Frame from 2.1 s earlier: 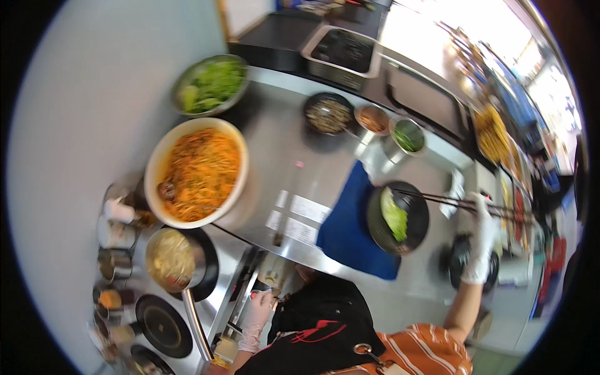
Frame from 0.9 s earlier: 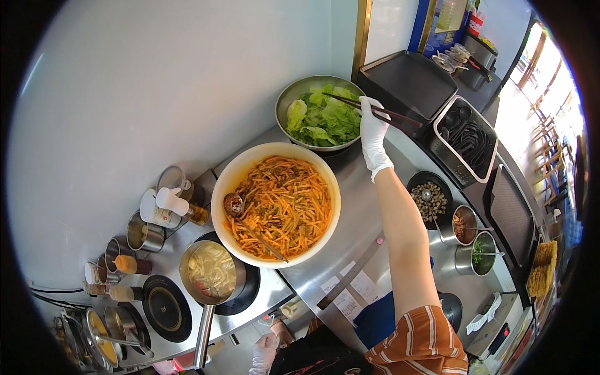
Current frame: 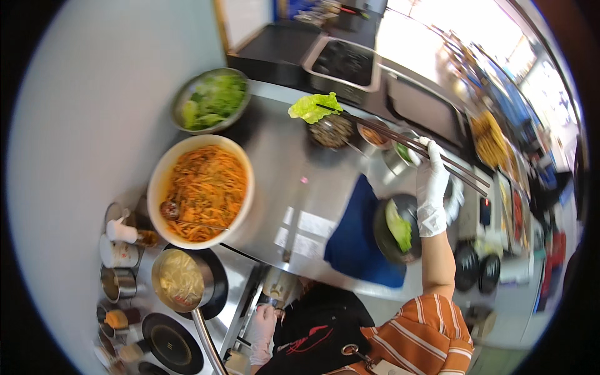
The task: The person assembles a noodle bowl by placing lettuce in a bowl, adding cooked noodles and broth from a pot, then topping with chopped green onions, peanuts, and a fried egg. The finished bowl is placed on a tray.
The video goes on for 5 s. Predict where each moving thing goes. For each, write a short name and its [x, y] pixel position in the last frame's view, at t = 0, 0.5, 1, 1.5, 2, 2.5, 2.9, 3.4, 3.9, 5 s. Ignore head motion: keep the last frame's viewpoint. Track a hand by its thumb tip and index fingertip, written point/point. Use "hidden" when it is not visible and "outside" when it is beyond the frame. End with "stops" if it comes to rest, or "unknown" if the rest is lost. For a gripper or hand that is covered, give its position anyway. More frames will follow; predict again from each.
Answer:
long dark wooden chopsticks: [405, 142] [451, 272] [451, 270] [459, 269] [462, 266] [430, 240] [281, 243] [220, 272] [206, 286] [218, 253]
green lettuce leaf: [314, 107] [413, 216] [410, 224] [409, 227] [403, 223] stops
left hand: [270, 307]/[271, 306] [268, 312]/[267, 309] [274, 319]/[273, 316] [276, 314]/[275, 311] [276, 311]/[275, 309] [272, 313]/[271, 310] [264, 330]/[265, 329] [295, 366]/[301, 365] [269, 355]/[273, 353] [276, 355]/[281, 354]
right hand: [433, 146]/[425, 141] [460, 268]/[457, 266] [453, 265]/[449, 263] [459, 261]/[453, 262] [466, 257]/[460, 258] [457, 230]/[443, 231] [291, 237]/[282, 233] [209, 276]/[202, 275] [200, 290]/[193, 289] [205, 257]/[201, 256]

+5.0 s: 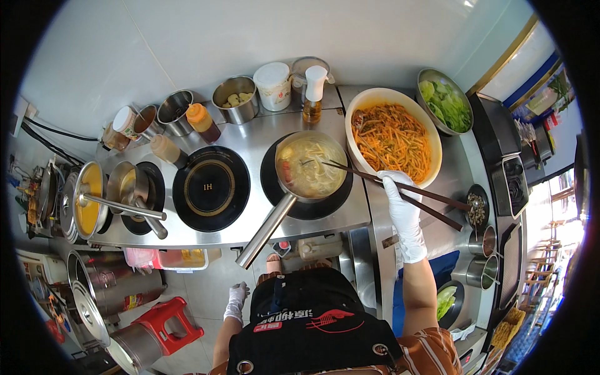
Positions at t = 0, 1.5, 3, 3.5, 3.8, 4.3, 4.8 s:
long dark wooden chopsticks: [396, 189] [389, 198] [353, 196] [358, 200] [373, 201] [368, 203] [371, 184]
right hand: [381, 180]/[381, 176] [369, 188]/[367, 183] [341, 191]/[340, 186] [342, 195]/[341, 190] [358, 194]/[356, 190] [351, 198]/[350, 193] [355, 177]/[354, 171]

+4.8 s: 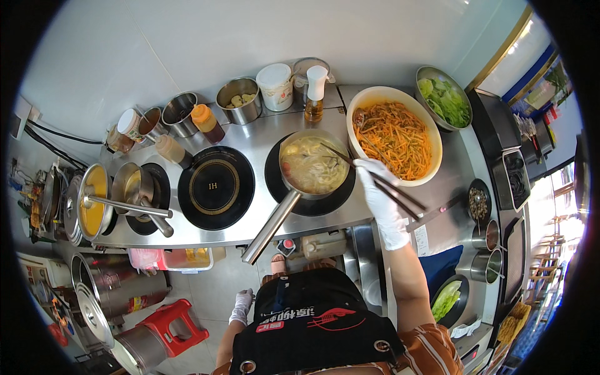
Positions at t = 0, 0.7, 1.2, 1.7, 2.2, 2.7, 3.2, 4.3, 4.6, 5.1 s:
long dark wooden chopsticks: [373, 179] [388, 221] [307, 213] [119, 272] [103, 265] [107, 240] [128, 240] [101, 261] [106, 251] [102, 246]
beige-capped squeeze bottle: [173, 151] [173, 151] [173, 151] [173, 151] [178, 150] [216, 147] [361, 181] [170, 141] stops
left hand: [251, 288]/[252, 292] [238, 275]/[240, 278] [247, 273]/[249, 259] [104, 269]/[109, 266] [101, 259]/[107, 261] [97, 234]/[106, 236] [120, 235]/[130, 235] [100, 259]/[109, 257] [101, 249]/[109, 248] [99, 240]/[105, 245]
right hand: [357, 172]/[356, 166] [403, 220]/[403, 215] [336, 220]/[326, 218] [211, 272]/[209, 272] [175, 163]/[187, 139] [214, 166]/[233, 130] [372, 180]/[370, 164] [172, 154]/[181, 132] [210, 147]/[229, 133] [205, 129]/[226, 116]

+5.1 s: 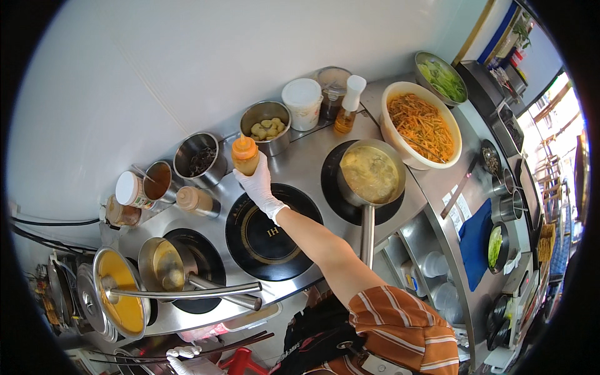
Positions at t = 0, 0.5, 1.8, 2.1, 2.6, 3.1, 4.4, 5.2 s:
long dark wooden chopsticks: [182, 357] [203, 334] [245, 346] [241, 347] [204, 361] [197, 349] [456, 188] [423, 182]
orange-capped chili oil squeeze bottle: [246, 157] [390, 164] [434, 163] [425, 168] [271, 171] [227, 176] stops
left hand: [172, 353]/[185, 355] [190, 334]/[205, 329] [235, 345]/[249, 338] [230, 345]/[244, 338] [202, 361]/[210, 352] [176, 351]/[186, 345] [312, 305]/[318, 296] [295, 291]/[303, 283]
right hand: [235, 171]/[254, 150] [397, 174]/[392, 145] [436, 158]/[433, 149] [431, 177]/[428, 154] [268, 185]/[266, 154] [243, 215]/[241, 183] [446, 189]/[442, 184] [413, 181]/[411, 176]

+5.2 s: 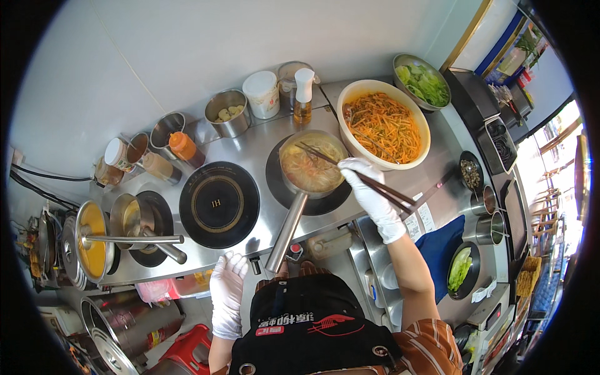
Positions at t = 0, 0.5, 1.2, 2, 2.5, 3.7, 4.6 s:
long dark wooden chopsticks: [356, 175] [354, 187] [354, 190] [355, 184] [354, 183] [374, 172] [349, 172]
steel saucepan of yellow broth: [130, 220] [130, 220] [130, 220] [130, 220] [132, 223] [212, 198] [214, 196]
left hand: [219, 257]/[230, 253] [220, 257]/[231, 253] [220, 258]/[230, 255] [221, 264]/[234, 263] [175, 250]/[175, 245] [207, 290]/[208, 275] [236, 312]/[242, 315]
right hand: [343, 172]/[342, 167] [339, 183]/[338, 178] [339, 183]/[338, 179] [347, 182]/[344, 177] [345, 182]/[342, 177] [368, 171]/[365, 165] [337, 170]/[334, 166]

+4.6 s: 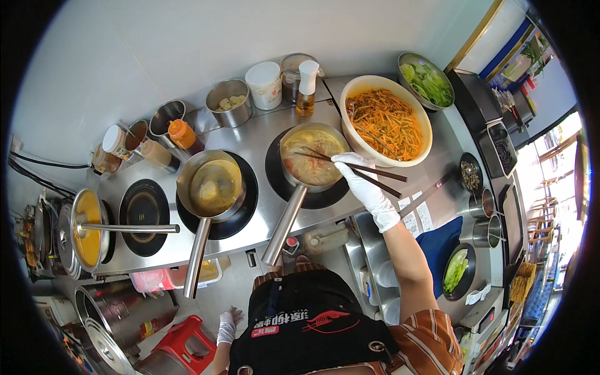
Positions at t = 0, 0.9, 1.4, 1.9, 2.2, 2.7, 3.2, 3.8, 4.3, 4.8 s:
long dark wooden chopsticks: [351, 167] [404, 174] [402, 180] [393, 180] [397, 189] [405, 244] hidden hidden hidden hidden
left hand: [229, 305]/[235, 307] [267, 241]/[266, 234] [252, 233]/[252, 227] [243, 296]/[247, 296] [212, 291]/[212, 295] [208, 275]/[209, 281] unknown
right hand: [338, 164]/[335, 159] [385, 169]/[384, 168] [385, 175]/[385, 174] [418, 188]/[410, 181] [421, 205]/[413, 198] [413, 265]/[407, 257] [415, 307]/[409, 301] [415, 311]/[417, 307] [386, 310]/[389, 306] [401, 299]/[397, 294]

